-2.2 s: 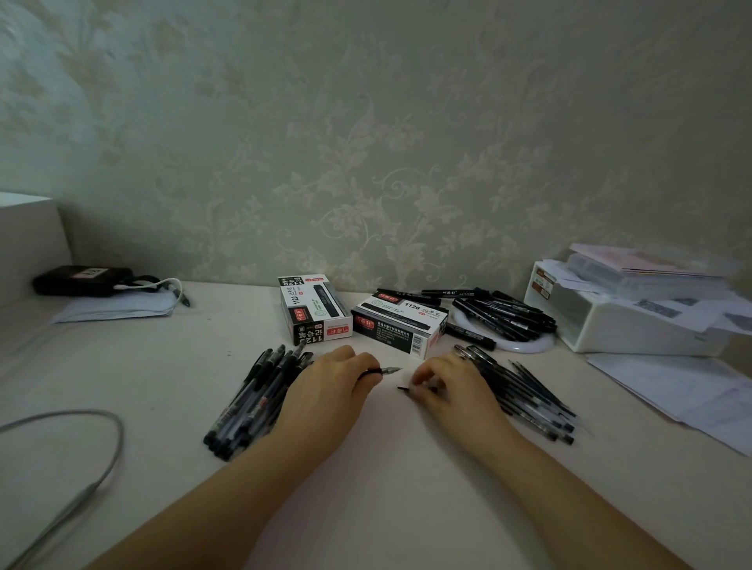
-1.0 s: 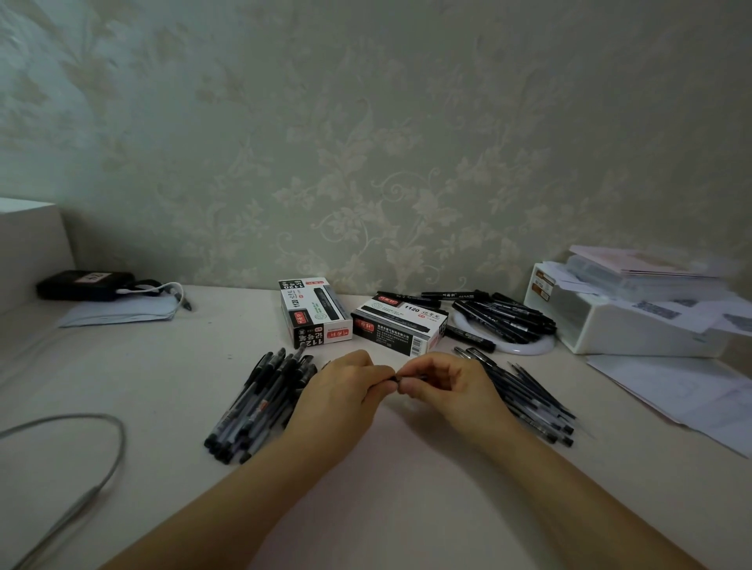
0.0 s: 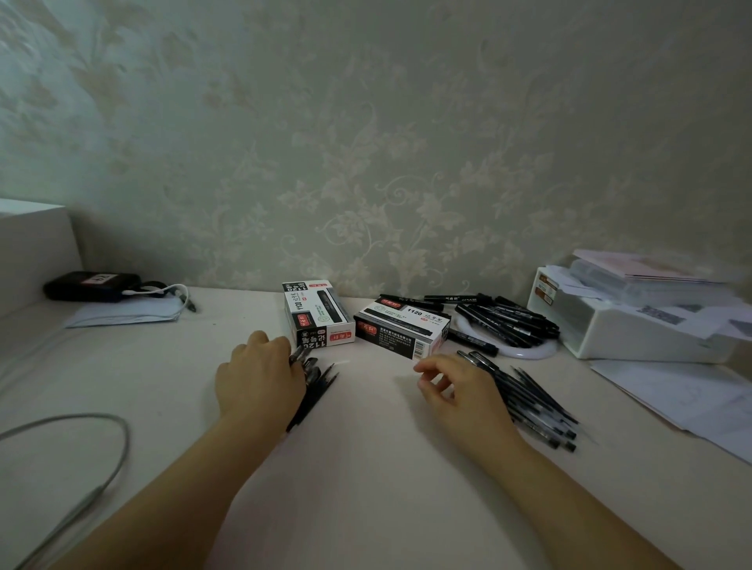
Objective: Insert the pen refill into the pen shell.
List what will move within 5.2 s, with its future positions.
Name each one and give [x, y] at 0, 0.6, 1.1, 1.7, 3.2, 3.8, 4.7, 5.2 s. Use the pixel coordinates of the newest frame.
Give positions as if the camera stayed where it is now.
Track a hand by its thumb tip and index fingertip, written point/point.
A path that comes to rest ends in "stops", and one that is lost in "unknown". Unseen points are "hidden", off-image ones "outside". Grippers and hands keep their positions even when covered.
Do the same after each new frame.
clear pen with black grip: hidden [472, 382] [425, 363] [393, 385] [381, 386] [387, 378] stops
pen cap with black clip: hidden [457, 375] [408, 349] [413, 374] [396, 396] [404, 406] stops
metal cone pen tip: hidden hidden hidden hidden [395, 383] [402, 378] [404, 380] [426, 375]
left hand: [291, 352]/[285, 354] [374, 374]/[377, 371] [414, 386]/[410, 374] [394, 387]/[401, 378] [383, 382]/[384, 374] [395, 373]/[398, 371] [395, 376]/[397, 373] [390, 373]/[400, 360]
right hand: [421, 380]/[410, 370] [460, 375]/[466, 368] [409, 357]/[412, 353] [401, 367]/[409, 379] [400, 385]/[405, 375] [400, 380]/[397, 373] [402, 370]/[403, 368] [425, 376]/[425, 377]

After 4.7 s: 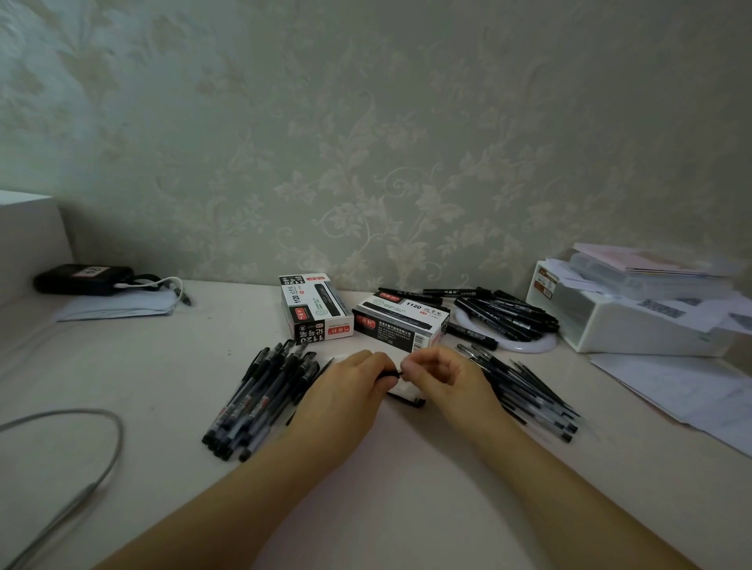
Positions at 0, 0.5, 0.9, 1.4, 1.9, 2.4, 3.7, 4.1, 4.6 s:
clear pen with black grip: [387, 374] [384, 371] [386, 372] [388, 369] [348, 371] [366, 387] [381, 357] [383, 359] [386, 368]
metal cone pen tip: [404, 374] [426, 369] [422, 387] stops
black ink refill: hidden [400, 365] [402, 365] [424, 353] hidden hidden hidden hidden hidden
black ink refill: hidden hidden hidden hidden [366, 400] [368, 396] [434, 343] [432, 345] [426, 349]
left hand: [396, 370]/[397, 367] [390, 367]/[400, 354] [391, 366]/[396, 352] [401, 367]/[398, 363] [363, 371]/[352, 364] [371, 383]/[359, 385] [394, 356]/[396, 352] [397, 356]/[398, 356] [403, 364]/[403, 363]
right hand: [402, 364]/[403, 362] [425, 370]/[425, 371] [420, 372]/[418, 367] [453, 332]/[438, 335] [444, 370]/[442, 374] [443, 358]/[439, 352] [471, 332]/[456, 340] [468, 334]/[454, 343] [455, 329]/[443, 340]

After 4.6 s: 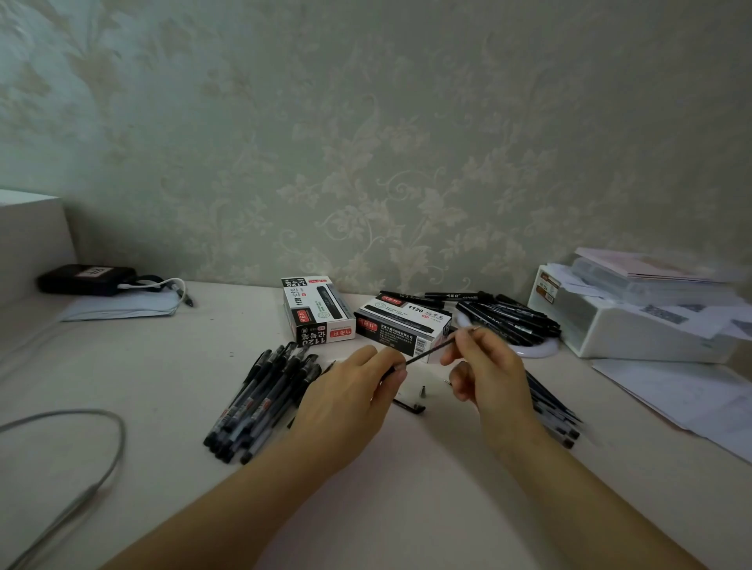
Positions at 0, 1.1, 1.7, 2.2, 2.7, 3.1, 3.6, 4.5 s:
pen cap with black clip: [409, 407] [409, 407] [409, 407] [409, 407] [409, 407] [409, 407] [405, 386] [409, 384]
metal cone pen tip: [423, 393] [411, 368] [405, 374] [412, 376] [412, 373] [412, 367] [396, 375] hidden
black ink refill: [428, 353] [403, 371] hidden hidden hidden hidden hidden hidden
left hand: [405, 367]/[405, 366] [400, 373]/[408, 368] [400, 375]/[402, 375] [403, 377]/[409, 369] [405, 374]/[409, 368] [401, 372]/[402, 367] [383, 367]/[387, 360] [395, 375]/[401, 370]
right hand: [457, 333]/[445, 344] [414, 366]/[409, 363] [408, 376]/[405, 367] [412, 360]/[410, 377] [412, 364]/[410, 383] [413, 353]/[408, 384] [410, 386]/[412, 382] [406, 388]/[403, 378]

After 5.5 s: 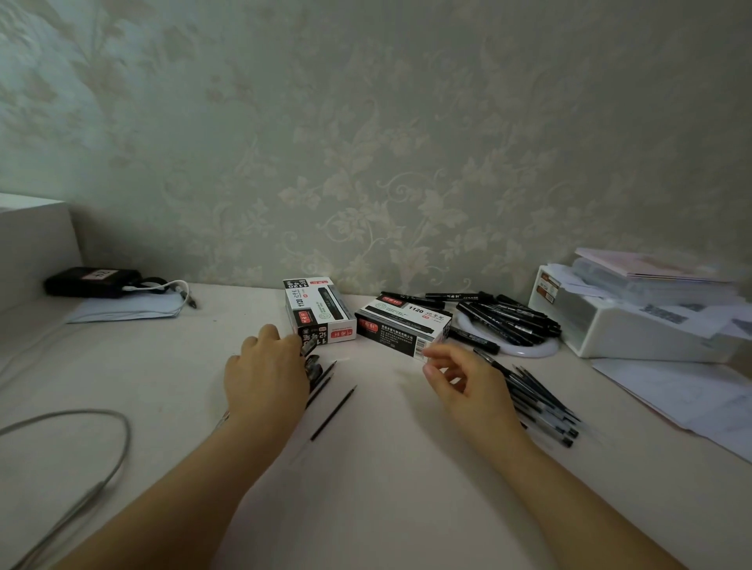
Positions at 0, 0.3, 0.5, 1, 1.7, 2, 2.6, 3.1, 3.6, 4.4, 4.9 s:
clear pen with black grip: hidden hidden hidden [479, 382] [482, 378] [489, 389] [420, 409] [390, 383] [381, 382] [392, 383] [390, 384]
pen cap with black clip: hidden hidden hidden [464, 371] [470, 367] [459, 341] [411, 344] [420, 367] [423, 372] hidden hidden
metal cone pen tip: hidden hidden hidden hidden hidden hidden hidden hidden [397, 369] [408, 382] [407, 377]
left hand: [292, 351]/[296, 347] [290, 354]/[292, 350] [312, 346]/[309, 339] [383, 378]/[387, 377] [398, 400]/[404, 403] [431, 428]/[448, 422] [417, 382]/[422, 374] [406, 379]/[395, 394] [399, 379]/[374, 384] [403, 381]/[394, 384] [404, 384]/[395, 387]
right hand: [427, 368]/[421, 354] [445, 371]/[435, 363] [484, 362]/[483, 362] [474, 370]/[486, 374] [475, 381]/[490, 392] [462, 348]/[466, 362] [405, 364]/[403, 351] [400, 362]/[399, 378] [417, 373]/[419, 372] [404, 368]/[405, 384] [405, 376]/[403, 363]

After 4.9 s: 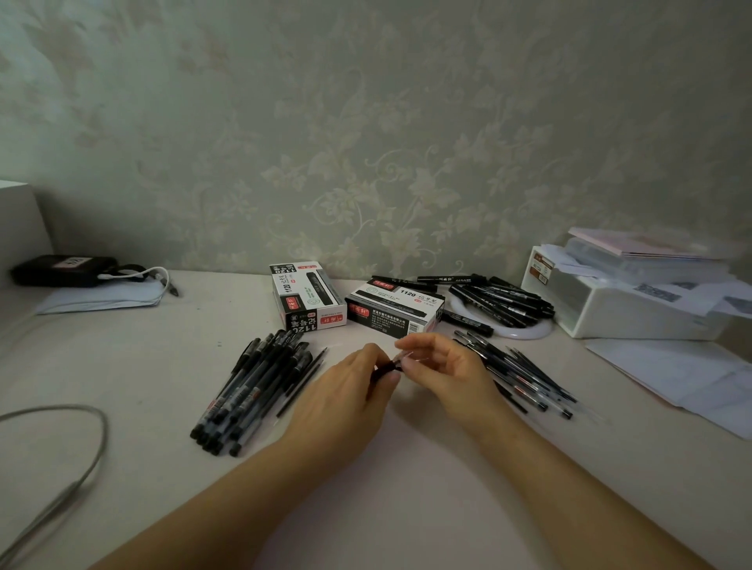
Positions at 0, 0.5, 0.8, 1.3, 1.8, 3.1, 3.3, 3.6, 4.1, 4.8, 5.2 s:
clear pen with black grip: [382, 370] [384, 370] [382, 370] [384, 370] [374, 365] [387, 366] [385, 372] [403, 395] [371, 362] [327, 364] [325, 362]
metal cone pen tip: [399, 363] [400, 367] [398, 367] [398, 369] [414, 381] [403, 432] [403, 432] [419, 429] [416, 406] stops
black ink refill: hidden hidden hidden hidden [392, 357] [400, 365] [421, 353] [494, 332] hidden hidden hidden
left hand: [396, 370]/[387, 373] [393, 369]/[386, 372] [394, 370]/[387, 372] [395, 368]/[390, 370] [381, 361]/[376, 367] [397, 365]/[393, 369] [422, 388]/[393, 375] [445, 441]/[411, 395] [385, 378]/[373, 364] [325, 386]/[313, 377] [323, 368]/[310, 370]
right hand: [398, 361]/[395, 348] [398, 353]/[398, 348] [400, 364]/[396, 351] [397, 361]/[398, 360] [410, 377]/[422, 378] [397, 359]/[393, 359] [443, 328]/[436, 331] [530, 306]/[520, 308] [432, 361]/[439, 367] [437, 349]/[434, 343] [437, 347]/[432, 346]

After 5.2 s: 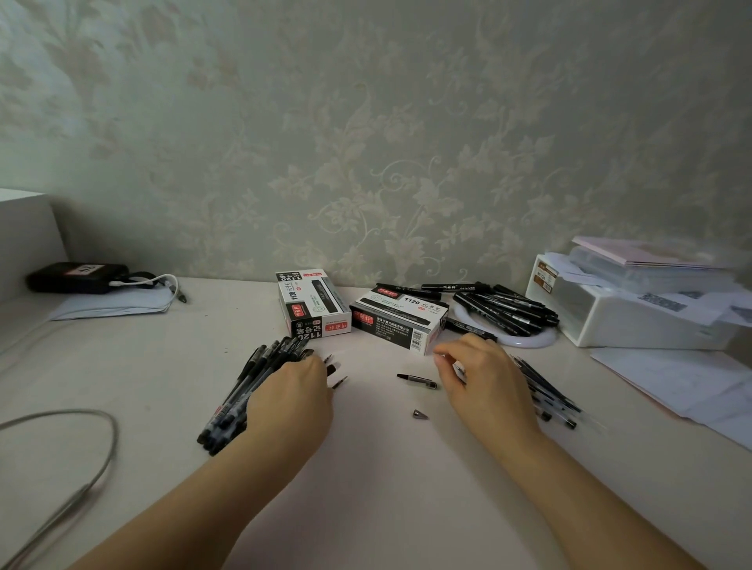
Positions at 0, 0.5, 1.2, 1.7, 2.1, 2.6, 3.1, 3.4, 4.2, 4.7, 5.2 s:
clear pen with black grip: [329, 369] [384, 357] [376, 363] [384, 360] [379, 356] [381, 364] [377, 360] [379, 370] [389, 384] stops
metal cone pen tip: [419, 415] [419, 415] [419, 415] [419, 415] [419, 415] [419, 415] [412, 416] [414, 374] [406, 381] stops
black ink refill: [336, 385] [414, 353] [439, 347] [445, 348] [446, 343] [435, 344] [394, 354] [397, 366] hidden hidden hidden
left hand: [328, 375]/[314, 377] [399, 359]/[391, 366] [382, 362]/[389, 362] [389, 361]/[401, 357] [383, 357]/[395, 355] [389, 364]/[397, 361] [382, 360]/[389, 356] [386, 369]/[394, 363] [396, 385]/[402, 383] stops
right hand: [440, 356]/[436, 354] [404, 355]/[396, 363] [470, 333]/[458, 341] [470, 336]/[459, 343] [477, 326]/[465, 335] [462, 325]/[450, 336] [401, 426]/[414, 412] [411, 376]/[415, 376] [404, 374]/[407, 389] [409, 362]/[412, 396] [409, 357]/[406, 386]

